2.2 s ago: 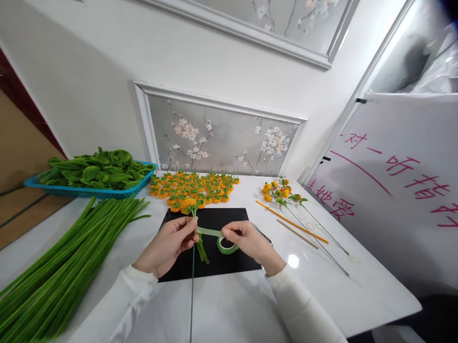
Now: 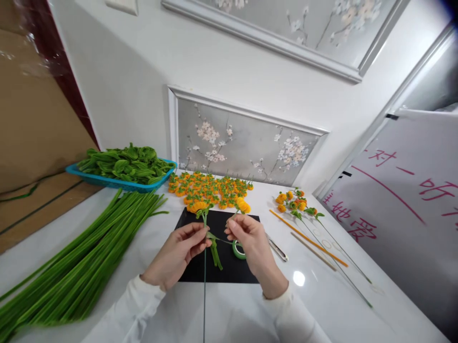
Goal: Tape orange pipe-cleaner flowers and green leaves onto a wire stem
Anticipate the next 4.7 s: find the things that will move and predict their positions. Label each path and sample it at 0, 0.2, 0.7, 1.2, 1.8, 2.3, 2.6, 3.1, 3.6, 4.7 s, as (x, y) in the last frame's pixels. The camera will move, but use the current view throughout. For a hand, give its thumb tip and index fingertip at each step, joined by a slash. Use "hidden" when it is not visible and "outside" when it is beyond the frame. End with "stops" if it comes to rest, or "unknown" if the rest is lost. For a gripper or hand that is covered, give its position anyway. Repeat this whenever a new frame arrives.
wire stem with orange flower and leaves: (205, 236) (208, 238) (211, 239) (212, 242) (213, 240) (213, 239) (214, 238) (216, 240) (217, 242) (219, 244)
orange pipe-cleaner flower: (243, 206) (234, 206) (231, 213) (227, 215) (231, 214) (268, 202) (239, 210) (240, 210) (241, 214) (231, 225)
left hand: (211, 229)/(210, 229) (212, 232)/(213, 232) (214, 234)/(215, 232) (216, 238)/(218, 235) (218, 239)/(219, 234) (219, 237)/(219, 235) (220, 238)/(220, 235) (222, 239)/(221, 237) (223, 245)/(223, 238) (225, 248)/(226, 242)
right hand: (230, 221)/(229, 224) (220, 225)/(221, 225) (219, 230)/(216, 234) (217, 232)/(216, 237) (218, 232)/(217, 235) (256, 213)/(256, 215) (228, 226)/(229, 229) (229, 225)/(229, 227) (229, 227)/(229, 228) (222, 243)/(224, 244)

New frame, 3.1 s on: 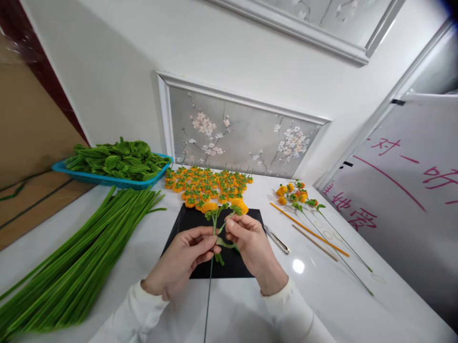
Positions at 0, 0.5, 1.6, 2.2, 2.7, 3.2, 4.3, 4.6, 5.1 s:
wire stem with orange flower and leaves: (214, 238) (216, 240) (218, 242) (220, 243) (220, 243) (220, 243) (222, 243) (221, 243) (223, 245)
orange pipe-cleaner flower: (239, 206) (240, 209) (230, 222) (229, 223) (231, 220) (231, 218) (234, 219) (231, 217) (235, 221)
left hand: (221, 237)/(219, 234) (222, 243)/(222, 235) (224, 246)/(225, 240) (226, 248)/(227, 235) (227, 252)/(227, 254) (226, 248)/(225, 258) (228, 249)/(226, 260) (226, 246)/(224, 257) (229, 251)/(227, 263)
right hand: (228, 222)/(228, 224) (228, 224)/(228, 225) (221, 241)/(223, 242) (223, 242)/(226, 243) (223, 237)/(225, 244) (223, 238)/(229, 248) (225, 243)/(217, 241) (223, 242)/(229, 251) (226, 248)/(220, 242)

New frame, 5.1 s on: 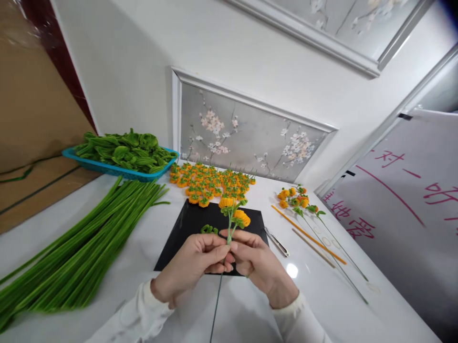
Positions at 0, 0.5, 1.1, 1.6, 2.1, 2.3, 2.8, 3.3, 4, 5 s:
wire stem with orange flower and leaves: (228, 241) (231, 240) (228, 238) (230, 236) (229, 238) (229, 237) (230, 230) (227, 233) (232, 229) (235, 225)
orange pipe-cleaner flower: (241, 218) (249, 222) (228, 212) (230, 209) (233, 209) (231, 208) (233, 199) (245, 203) (230, 197) (214, 212)
left hand: (234, 247)/(231, 258) (236, 252)/(234, 259) (230, 245)/(231, 260) (232, 240)/(237, 249) (231, 241)/(225, 258) (232, 240)/(227, 256) (233, 242)/(232, 257) (229, 241)/(226, 260) (237, 247)/(234, 266) (229, 216)/(228, 213)
right hand: (231, 244)/(225, 238) (230, 243)/(231, 245) (226, 239)/(222, 236) (228, 234)/(228, 232) (231, 241)/(228, 241) (230, 237)/(228, 242) (230, 229)/(230, 228) (229, 232)/(224, 238) (231, 233)/(231, 236) (232, 230)/(230, 237)

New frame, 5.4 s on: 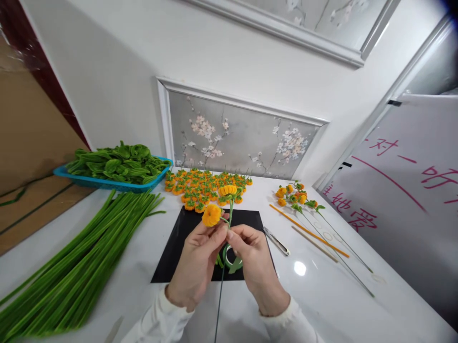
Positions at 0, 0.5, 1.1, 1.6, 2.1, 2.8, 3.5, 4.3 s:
orange pipe-cleaner flower: (211, 215) (228, 223) (204, 224) (202, 222) (203, 221) (213, 208) (223, 208) (215, 218)
left hand: (226, 227)/(223, 220) (236, 236)/(236, 224) (227, 227)/(223, 215) (222, 228)/(222, 216) (221, 234)/(225, 231) (230, 236)/(233, 225) (232, 239)/(231, 233) (228, 238)/(229, 233)
right hand: (227, 233)/(225, 241) (228, 232)/(227, 241) (229, 237)/(224, 250) (222, 239)/(227, 252) (226, 239)/(228, 255) (228, 234)/(224, 242) (233, 231)/(234, 240) (230, 235)/(228, 243)

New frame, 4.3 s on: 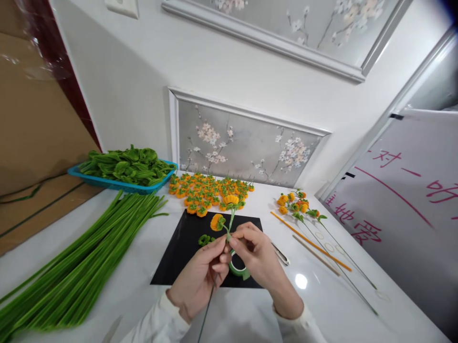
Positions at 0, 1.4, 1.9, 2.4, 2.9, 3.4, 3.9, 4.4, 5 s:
orange pipe-cleaner flower: (218, 222) (246, 222) (248, 224) (248, 228) (245, 229) (247, 234) (244, 230) (248, 233) (249, 233)
left hand: (229, 242)/(230, 237) (226, 239)/(228, 233) (228, 235)/(230, 236) (232, 238)/(234, 239) (234, 240)/(233, 243) (228, 236)/(229, 242) (229, 235)/(229, 238) (232, 237)/(233, 245) (237, 239)/(237, 249)
right hand: (232, 240)/(229, 247) (237, 226)/(232, 229) (240, 228)/(238, 232) (240, 231)/(238, 235) (238, 232)/(236, 232) (229, 234)/(235, 242) (231, 232)/(234, 238) (234, 233)/(233, 232) (233, 234)/(235, 232)

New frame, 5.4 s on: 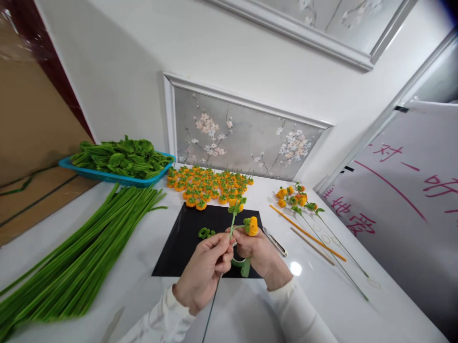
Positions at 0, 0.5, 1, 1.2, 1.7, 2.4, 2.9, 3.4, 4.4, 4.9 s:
orange pipe-cleaner flower: (251, 227) (255, 227) (251, 224) (236, 219) (215, 216) (229, 206) (234, 211) (251, 217) (220, 211) (224, 207)
left hand: (234, 235)/(234, 247) (237, 237)/(231, 255) (237, 239)/(233, 259) (234, 234)/(237, 249) (233, 238)/(231, 247) (239, 238)/(234, 252) (234, 233)/(231, 248) (237, 239)/(233, 258) (238, 242)/(236, 263) (235, 232)/(231, 228)
right hand: (233, 232)/(231, 238) (234, 234)/(235, 237) (234, 235)/(237, 242) (233, 230)/(238, 240) (232, 232)/(230, 238) (234, 231)/(232, 233) (232, 230)/(226, 229) (234, 237)/(231, 243) (236, 236)/(232, 244) (230, 230)/(228, 237)

